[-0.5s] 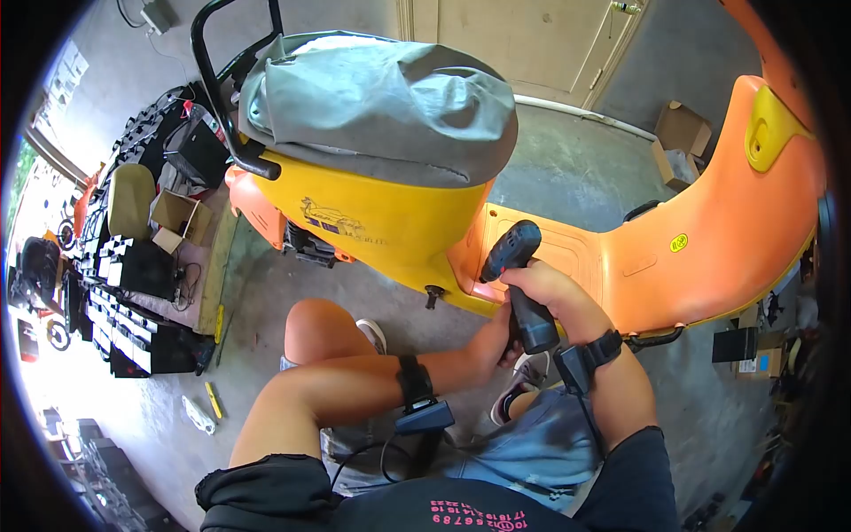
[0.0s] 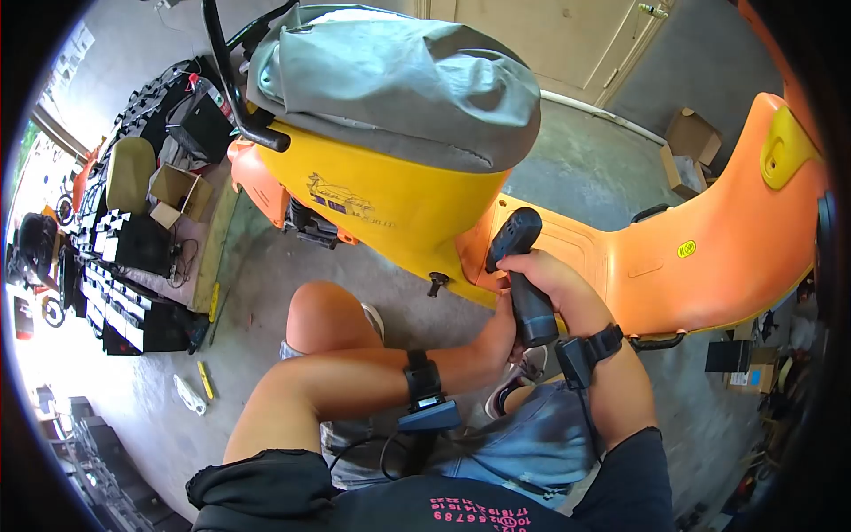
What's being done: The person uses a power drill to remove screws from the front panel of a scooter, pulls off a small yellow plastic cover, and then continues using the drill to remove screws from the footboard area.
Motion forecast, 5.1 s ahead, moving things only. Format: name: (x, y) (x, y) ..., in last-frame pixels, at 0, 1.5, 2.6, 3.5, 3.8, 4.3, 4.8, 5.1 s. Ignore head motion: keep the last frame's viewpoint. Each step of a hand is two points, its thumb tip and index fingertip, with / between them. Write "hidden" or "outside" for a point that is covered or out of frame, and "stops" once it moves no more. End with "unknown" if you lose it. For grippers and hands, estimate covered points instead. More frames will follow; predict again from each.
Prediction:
teal and black cordless drill: (523, 266) (569, 257) (571, 275) (566, 270) stops
left hand: (505, 294)/(527, 324) (528, 334)/(534, 349) (517, 336)/(519, 347) (526, 350)/(524, 361) (524, 343)/(522, 353) (523, 338)/(521, 349) stops
right hand: (502, 263)/(497, 269) (561, 261)/(584, 229) (561, 286)/(597, 253) (508, 279)/(501, 267) (500, 282)/(493, 271) (497, 275)/(492, 269) (502, 274)/(497, 270) (553, 244)/(554, 220)

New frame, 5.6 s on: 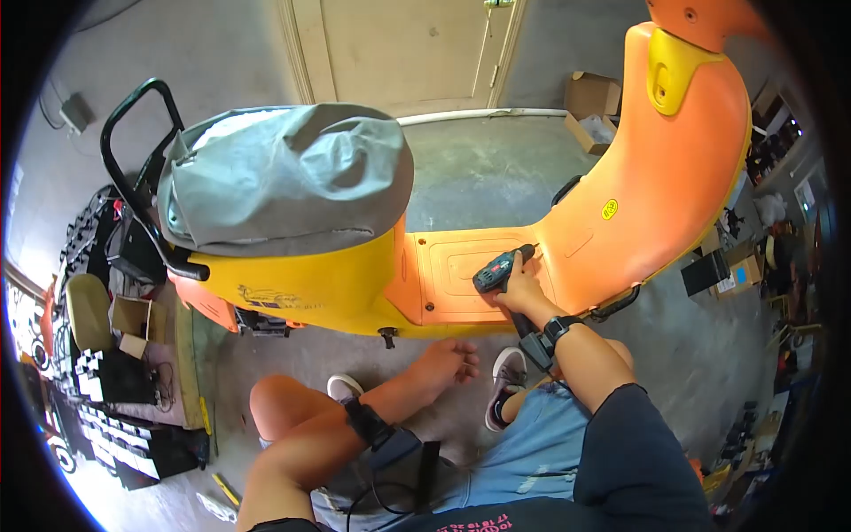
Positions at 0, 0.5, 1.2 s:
teal and black cordless drill: (504, 282) (508, 257) (544, 264)
left hand: (466, 362)/(474, 350) (457, 359)/(469, 352) (463, 338)/(469, 333)
right hand: (500, 302)/(525, 254) (503, 274)/(498, 239) (560, 247)/(520, 247)

